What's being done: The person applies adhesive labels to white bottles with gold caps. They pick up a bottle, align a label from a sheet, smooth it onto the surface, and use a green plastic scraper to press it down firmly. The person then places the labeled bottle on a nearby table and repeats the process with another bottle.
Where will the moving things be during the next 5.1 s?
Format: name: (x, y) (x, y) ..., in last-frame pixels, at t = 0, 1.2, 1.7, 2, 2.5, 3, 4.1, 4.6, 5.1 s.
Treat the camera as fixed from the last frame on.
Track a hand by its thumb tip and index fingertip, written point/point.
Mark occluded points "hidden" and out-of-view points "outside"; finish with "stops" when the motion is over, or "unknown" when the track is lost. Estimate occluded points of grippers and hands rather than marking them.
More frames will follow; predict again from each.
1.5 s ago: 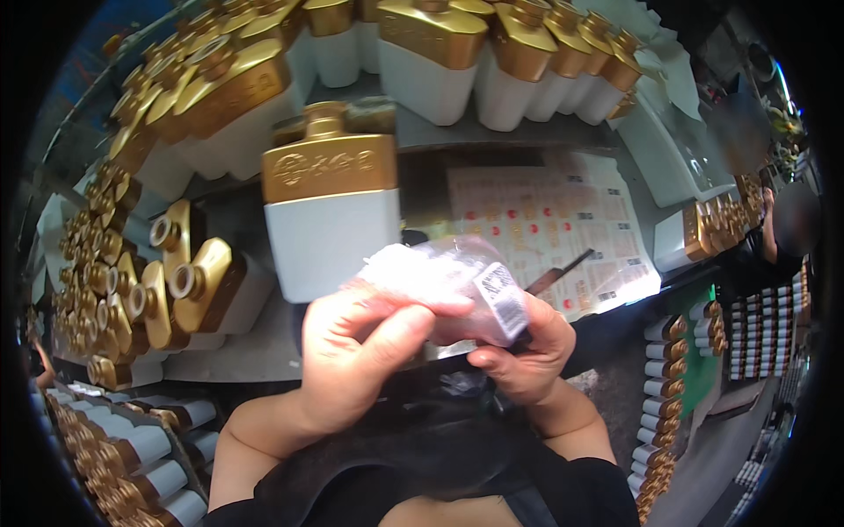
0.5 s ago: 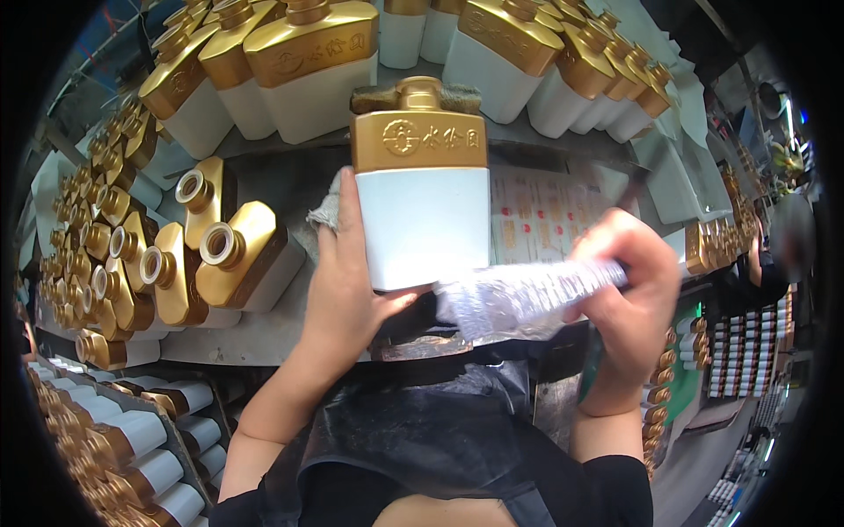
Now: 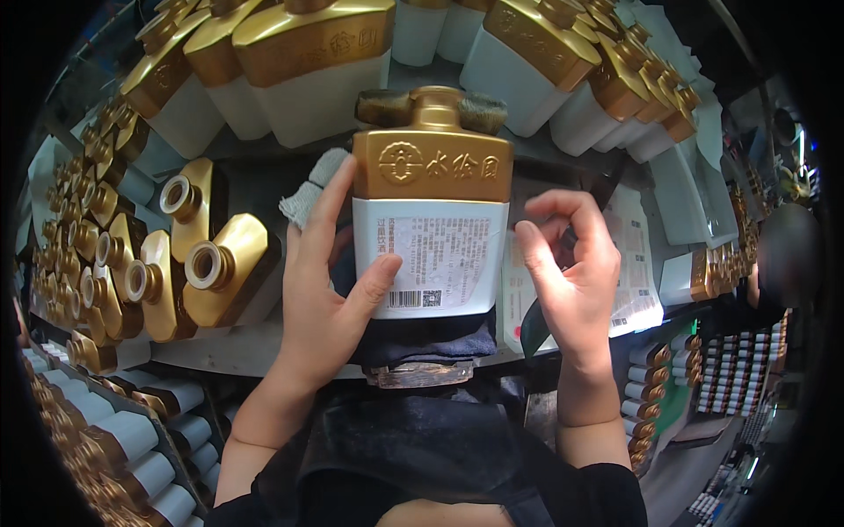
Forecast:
white bottle with gold top: (430, 208) (429, 217) (427, 210) (426, 209) (428, 209) (427, 209) (428, 209) (413, 219) (416, 214)
green plastic scraper: (533, 329) (510, 337) (515, 340) (508, 336) (511, 336) (508, 335) (454, 252) (460, 255) (396, 242)
thin metal blade tool: hidden hidden hidden hidden hidden hidden (586, 278) (635, 327) (561, 186)
left hand: (394, 255)/(343, 163) (396, 258)/(342, 157) (401, 267)/(344, 163) (407, 274)/(347, 165) (406, 274)/(347, 166) unknown
right hand: (503, 232)/(527, 205) (465, 264)/(501, 175) (468, 259)/(505, 173) (467, 258)/(505, 172) (466, 258)/(506, 170) (466, 260)/(505, 170) (505, 288)/(492, 279) (463, 319)/(452, 317) (444, 298)/(420, 285)

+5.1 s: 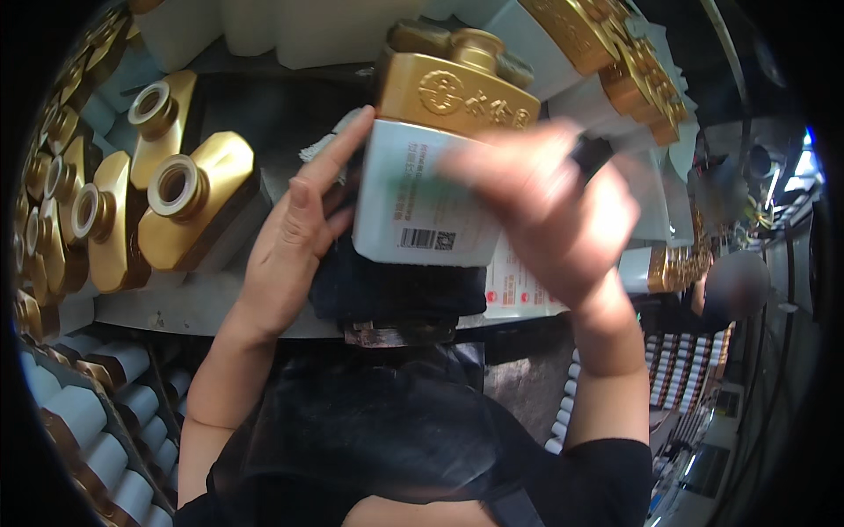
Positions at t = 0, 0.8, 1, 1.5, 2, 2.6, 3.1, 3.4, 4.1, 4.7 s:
white bottle with gold top: (446, 152) (457, 130) (438, 123) (418, 140) (433, 158) (448, 162) (431, 172) (445, 175) stops
green plastic scraper: (419, 178) (364, 200) (369, 163) (570, 259) (523, 225) (516, 200) (578, 269) (589, 316) (502, 303) (503, 309)
thin metal blade tool: (600, 152) (456, 321) (401, 263) (630, 236) hidden hidden (642, 216) hidden hidden hidden
clear barcode label: (433, 200) (420, 160) (417, 166) (409, 184) hidden hidden hidden hidden hidden hidden
clear label with red logo: hidden hidden hidden hidden hidden hidden (565, 206) (542, 231) (440, 217) (441, 221)
left hand: (291, 168)/(365, 119) (274, 172)/(325, 130) (252, 172)/(308, 130) (380, 243)/(233, 81) (425, 279)/(405, 165) (419, 119)/(353, 46) (429, 123)/(384, 108) (428, 304)/(361, 126) (413, 206)/(351, 100) (388, 227)/(446, 187)
right hand: (460, 245)/(445, 226) (410, 250)/(392, 232) (389, 240)/(383, 221) (572, 270)/(572, 254) (511, 179)/(512, 165) (499, 164)/(498, 156) (583, 211)/(590, 214) (578, 226)/(579, 231) (469, 230)/(508, 215) (478, 231)/(502, 222)

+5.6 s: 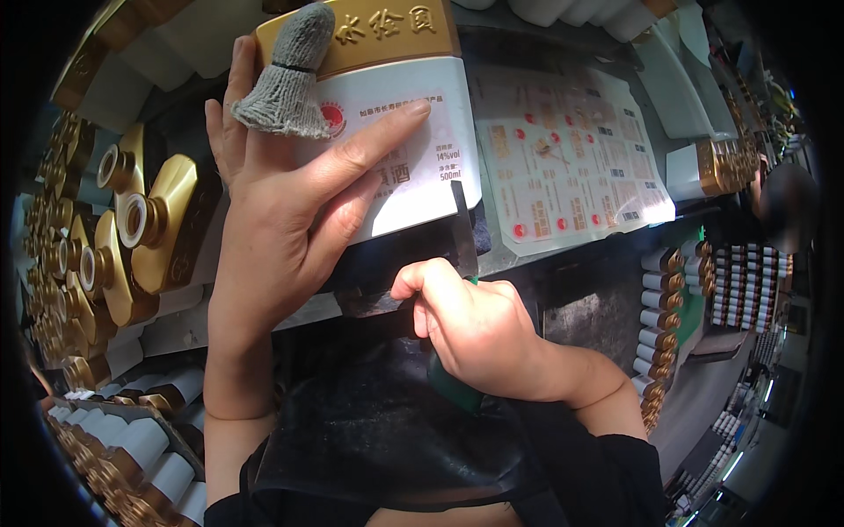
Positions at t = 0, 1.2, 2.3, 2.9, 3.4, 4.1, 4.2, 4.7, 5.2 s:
white bottle with gold top: (389, 105) (384, 103) (369, 115) (371, 117) (364, 107) (366, 104) (367, 108) (369, 103) (375, 102)
green plastic scraper: (455, 385) (458, 383) (528, 251) (522, 253) (584, 95) (447, 154) (464, 246) (353, 296) (388, 308)
thin metal blade tool: (463, 231) (463, 231) hidden hidden (653, 53) (616, 175) (627, 237) (498, 381) (558, 374)
clear label with red logo: (402, 148) (398, 149) (383, 153) (385, 163) (379, 150) (378, 151) (381, 148) stops
left hand: (328, 182)/(389, 119) (325, 181)/(383, 121) (344, 190)/(261, 91) (345, 195)/(257, 92) (352, 204)/(265, 84) (347, 203)/(261, 100) (344, 202)/(260, 104) (257, 188)/(250, 116) (236, 190)/(238, 121)
right hand: (428, 301)/(406, 284) (429, 300)/(407, 288) (446, 162)/(481, 148) (444, 165)/(482, 151) (600, 80)/(584, 58) (491, 198)/(473, 191) (509, 222)/(496, 221) (413, 251)/(389, 254) (444, 295)/(435, 283)

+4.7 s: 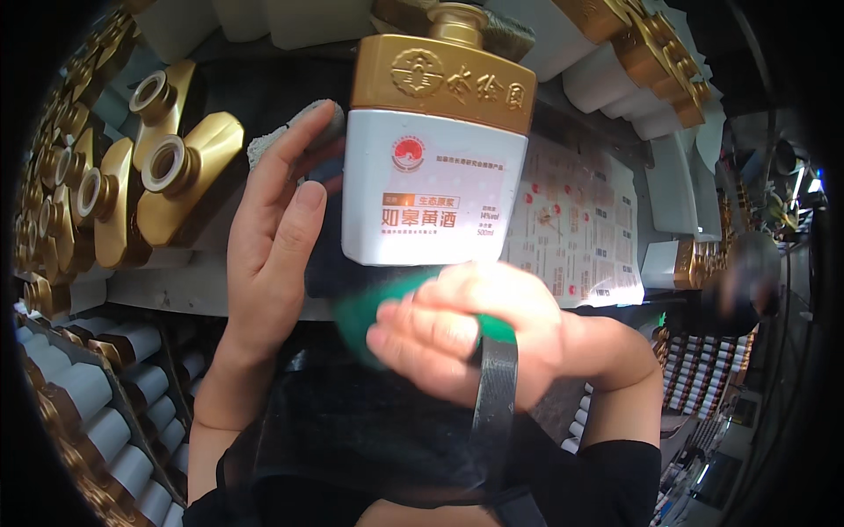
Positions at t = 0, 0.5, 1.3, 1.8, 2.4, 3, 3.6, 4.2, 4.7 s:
green plastic scraper: (382, 310) (410, 327) (519, 282) (527, 216) (529, 178) (535, 212) (529, 183) (603, 249) (532, 154)
thin metal blade tool: (494, 402) (542, 402) (601, 245) hidden hidden hidden hidden (649, 94) outside
clear label with red logo: (440, 188) (443, 190) (438, 208) (441, 194) (441, 194) (441, 194) (441, 194) (441, 194) (436, 199)
small neck label strip: hidden hidden hidden hidden hidden hidden hidden (561, 136) (455, 54)
left hand: (315, 183)/(321, 109) (289, 177)/(304, 108) (447, 271)/(431, 163) (324, 232)/(366, 203) (299, 208)/(351, 179) (309, 179)/(354, 149) (294, 182)/(326, 157) (356, 57)/(379, 21) (421, 49)/(418, 24)
right hand: (441, 283)/(430, 282) (458, 326)/(459, 314) (543, 292)/(545, 265) (506, 152)/(503, 141) (495, 142)/(494, 129) (528, 165)/(529, 157) (517, 142)/(503, 131) (562, 137)/(563, 138) (475, 52)/(484, 66)

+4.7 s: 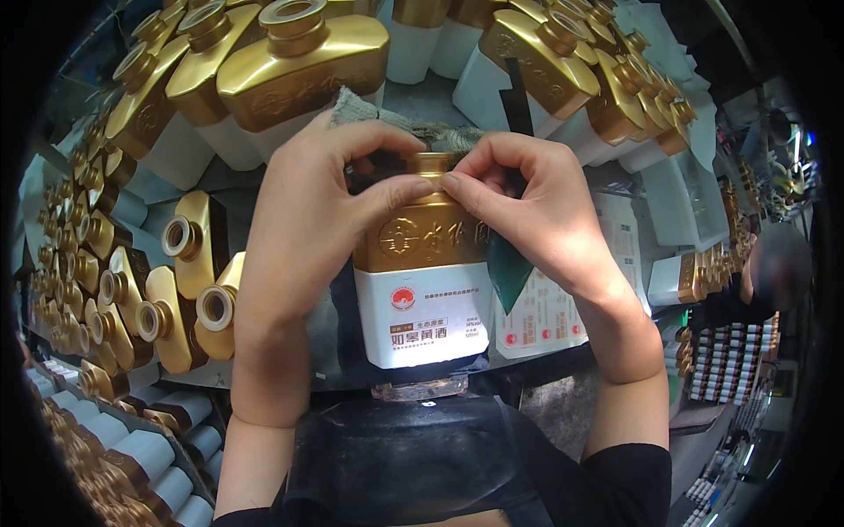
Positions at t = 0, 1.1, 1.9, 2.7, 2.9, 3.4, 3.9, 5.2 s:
green plastic scraper: (508, 270) (539, 230) (538, 225) (533, 229) (545, 222) (534, 226) (524, 353) (514, 348)
thin metal blade tool: (516, 99) (474, 73) (462, 73) (463, 76) (465, 76) (456, 77) hidden hidden
left hand: (407, 183)/(401, 152) (404, 179)/(408, 151) (409, 185)/(410, 155) (406, 184)/(404, 159) (406, 175)/(407, 152) (403, 183)/(406, 157) (386, 225)/(385, 180) (365, 197)/(383, 183)
right hand: (453, 185)/(464, 186) (453, 181)/(452, 159) (450, 177)/(450, 159) (452, 180)/(448, 156) (454, 179)/(449, 157) (451, 181)/(444, 157) (467, 310)/(500, 217) (462, 311)/(487, 212)

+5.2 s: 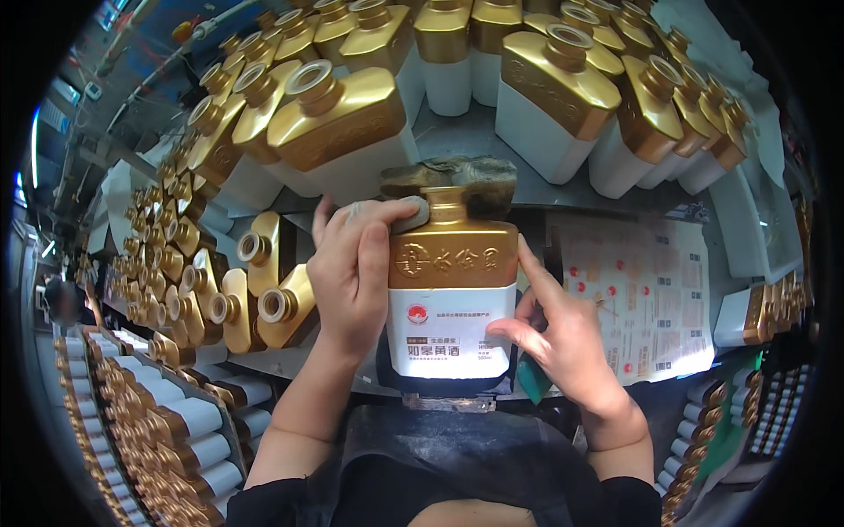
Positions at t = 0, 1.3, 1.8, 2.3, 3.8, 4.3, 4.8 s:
white bottle with gold top: (451, 290) (617, 500) (680, 415) (684, 395) hidden hidden hidden
white bottle with gold top: hidden hidden hidden hidden (447, 290) (437, 270) (401, 272)
green plastic scraper: (533, 377) (593, 518) (662, 435) (676, 407) (551, 406) (687, 341) (706, 305)
thin metal blade tool: hidden hidden hidden hidden (581, 266) (728, 279) (726, 251)
left hand: (387, 226)/(411, 213) (653, 246)/(644, 197) (366, 103)/(372, 106) (299, 155)/(305, 151) (434, 303)/(425, 247) (361, 284)/(375, 254) (328, 285)/(327, 259)
right hand: (486, 334)/(519, 239) (628, 496)/(625, 498) (689, 418)/(683, 425) (696, 391)/(693, 402) (508, 340)/(529, 253) (691, 289)/(696, 275) (695, 271)/(706, 270)

